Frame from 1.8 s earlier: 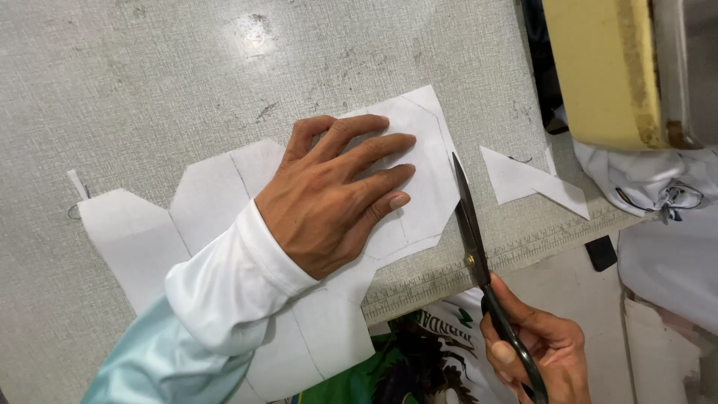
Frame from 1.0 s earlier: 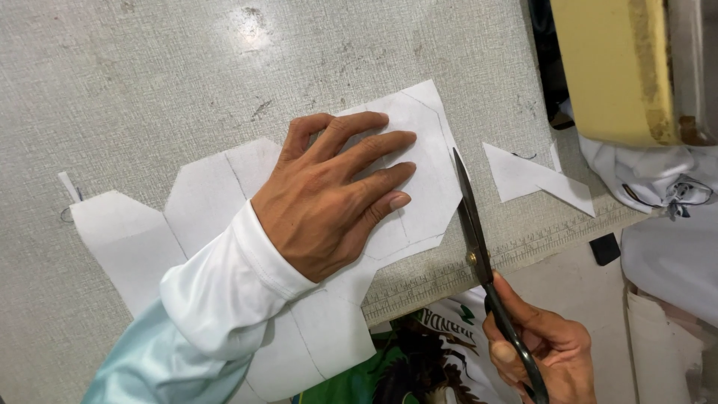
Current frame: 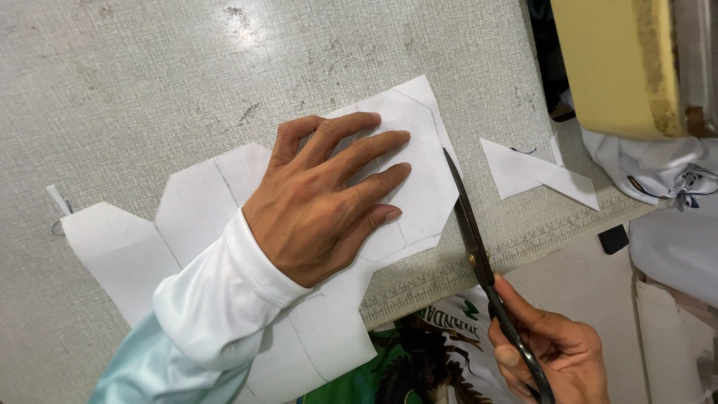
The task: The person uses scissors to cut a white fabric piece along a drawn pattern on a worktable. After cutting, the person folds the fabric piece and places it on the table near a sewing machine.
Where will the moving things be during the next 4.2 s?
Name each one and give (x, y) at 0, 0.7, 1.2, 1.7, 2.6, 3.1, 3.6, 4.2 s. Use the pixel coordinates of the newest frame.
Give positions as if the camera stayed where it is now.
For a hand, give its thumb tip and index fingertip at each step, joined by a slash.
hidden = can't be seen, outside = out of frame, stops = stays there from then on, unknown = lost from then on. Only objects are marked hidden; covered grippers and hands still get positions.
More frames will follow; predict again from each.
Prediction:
black scissors: (480, 263) (472, 247) (472, 247) (474, 238) (474, 234) (474, 224) (472, 223) (492, 281)
large white patterned fabric sheet: (267, 242) (267, 246) (269, 245) (267, 244) (268, 246) (267, 248) (272, 249) (248, 261)
left hand: (396, 206)/(398, 178) (397, 212)/(398, 183) (398, 213)/(401, 182) (400, 213)/(401, 182) (397, 216)/(401, 185) (398, 217)/(400, 187) (400, 219)/(405, 186) (382, 285)/(437, 230)
right hand: (491, 352)/(496, 278) (490, 337)/(490, 264) (488, 336)/(490, 264) (498, 328)/(495, 254) (495, 322)/(493, 254) (500, 313)/(499, 238) (497, 311)/(496, 237) (531, 363)/(515, 290)

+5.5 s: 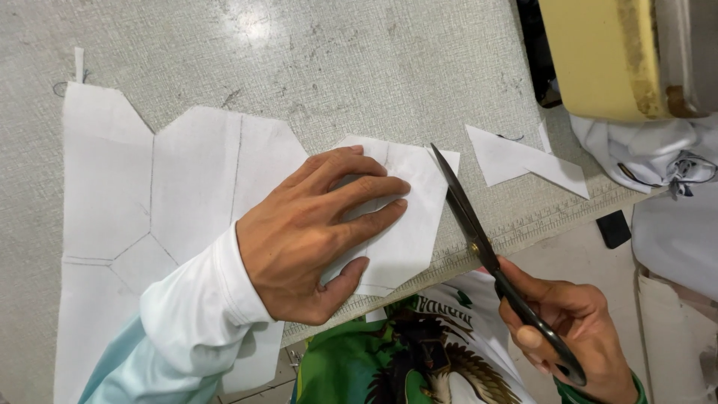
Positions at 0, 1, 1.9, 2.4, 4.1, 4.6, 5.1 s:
black scissors: (482, 248) (487, 249) (492, 253) (489, 250) (519, 232) (495, 262) (473, 289)
large white patterned fabric sheet: (213, 236) (210, 231) (210, 230) (209, 230) (286, 88) (339, 104) (333, 114)
left hand: (359, 261)/(403, 206) (357, 260)/(400, 209) (355, 260)/(400, 206) (354, 258)/(400, 207) (308, 265)/(303, 180) (337, 262)/(280, 208) (326, 252)/(288, 208)
right hand: (517, 330)/(502, 258) (512, 338)/(509, 261) (530, 353)/(520, 268) (516, 336)/(512, 263) (550, 315)/(546, 241) unknown

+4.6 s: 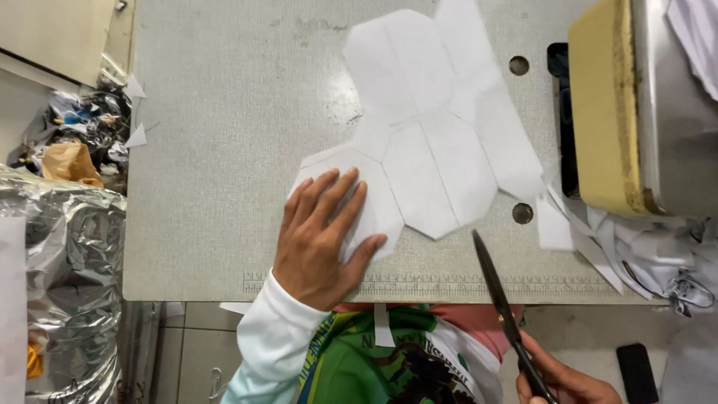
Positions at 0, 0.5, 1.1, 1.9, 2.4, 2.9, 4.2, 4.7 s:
black scissors: (498, 312) (473, 331) (451, 309) (444, 302) (442, 301) (455, 315) (440, 291) (438, 288)
large white patterned fabric sheet: (426, 135) (419, 140) (412, 139) (405, 145) (402, 145) (404, 146) (399, 145) (397, 145)
left hand: (385, 235)/(363, 187) (379, 228)/(366, 190) (377, 227)/(370, 193) (372, 220)/(367, 193) (369, 219)/(366, 193) (371, 219)/(367, 192) (366, 216)/(365, 192) (365, 215)/(365, 192)

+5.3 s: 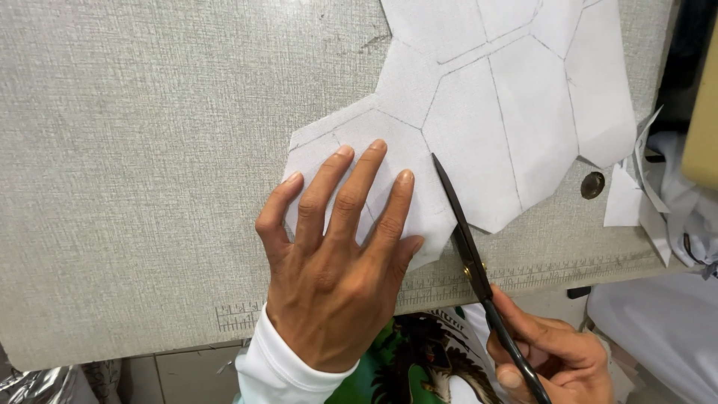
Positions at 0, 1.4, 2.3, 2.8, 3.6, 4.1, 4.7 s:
black scissors: (476, 270) (471, 252) (471, 248) (463, 251) (467, 288) (461, 303) (496, 296)
large white patterned fabric sheet: (476, 101) (478, 97) (486, 96) (486, 109) (498, 139) (306, 83) (489, 247)
left hand: (424, 238)/(408, 180) (422, 235)/(409, 179) (425, 240)/(412, 183) (419, 247)/(409, 204) (405, 284)/(364, 240) (253, 226)/(213, 147) (405, 319)/(435, 229)
right hand: (496, 370)/(504, 285) (496, 352)/(502, 269) (498, 346)/(498, 263) (496, 346)/(488, 263) (509, 374)/(491, 297) (516, 393)/(490, 304) (550, 379)/(520, 304)

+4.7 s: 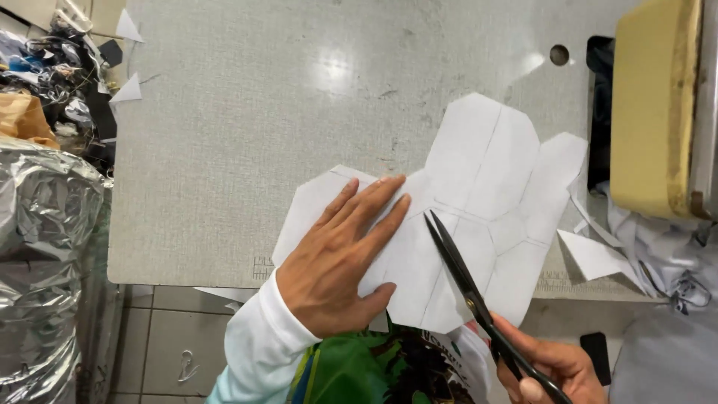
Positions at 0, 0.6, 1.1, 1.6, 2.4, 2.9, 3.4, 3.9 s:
black scissors: (475, 303) (458, 306) (453, 299) stops
large white patterned fabric sheet: (451, 219) (454, 209) (448, 202) (440, 196) stops
left hand: (390, 282)/(413, 197) (399, 258)/(401, 195) (387, 224)/(382, 211) (382, 222)/(378, 209) stops
right hand: (518, 375)/(497, 315) (503, 373)/(476, 316) (486, 370)/(472, 308) (477, 369)/(468, 301) (476, 368)/(466, 303) (475, 372)/(468, 303) (484, 372)/(469, 310) (496, 371)/(473, 314)

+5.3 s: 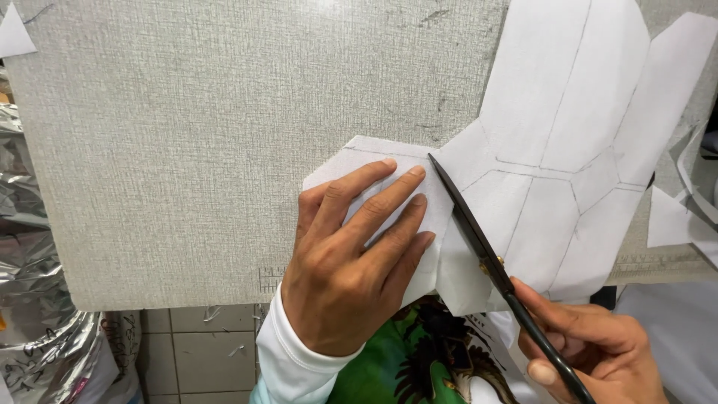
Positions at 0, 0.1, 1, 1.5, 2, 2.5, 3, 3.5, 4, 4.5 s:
black scissors: (492, 266) (491, 265) (485, 218) (602, 204) outside (569, 317) (553, 332) (553, 312) stops
large white patterned fabric sheet: (530, 174) (530, 174) (605, 159) (630, 152) outside (615, 46) stops
octagonal white fabric piece: hidden hidden (382, 219) (308, 194) (356, 244) (458, 246) (516, 231) (507, 228) stops
left hand: (430, 224)/(420, 210) (430, 223)/(420, 210) (435, 222)/(428, 206) (342, 230)/(351, 193) (384, 286)/(399, 250) (479, 281)/(504, 263) (543, 275)/(545, 252) (534, 269)/(538, 254) (532, 263)/(538, 251) (533, 261)/(540, 251)
right hand: (528, 366)/(522, 278) (526, 366)/(523, 278) (508, 314)/(516, 235) (576, 298)/(625, 236) (560, 107)/(602, 11) (608, 394)/(584, 329) outside/(572, 344) (588, 396)/(570, 326) (577, 394)/(574, 325) outside/(578, 329)

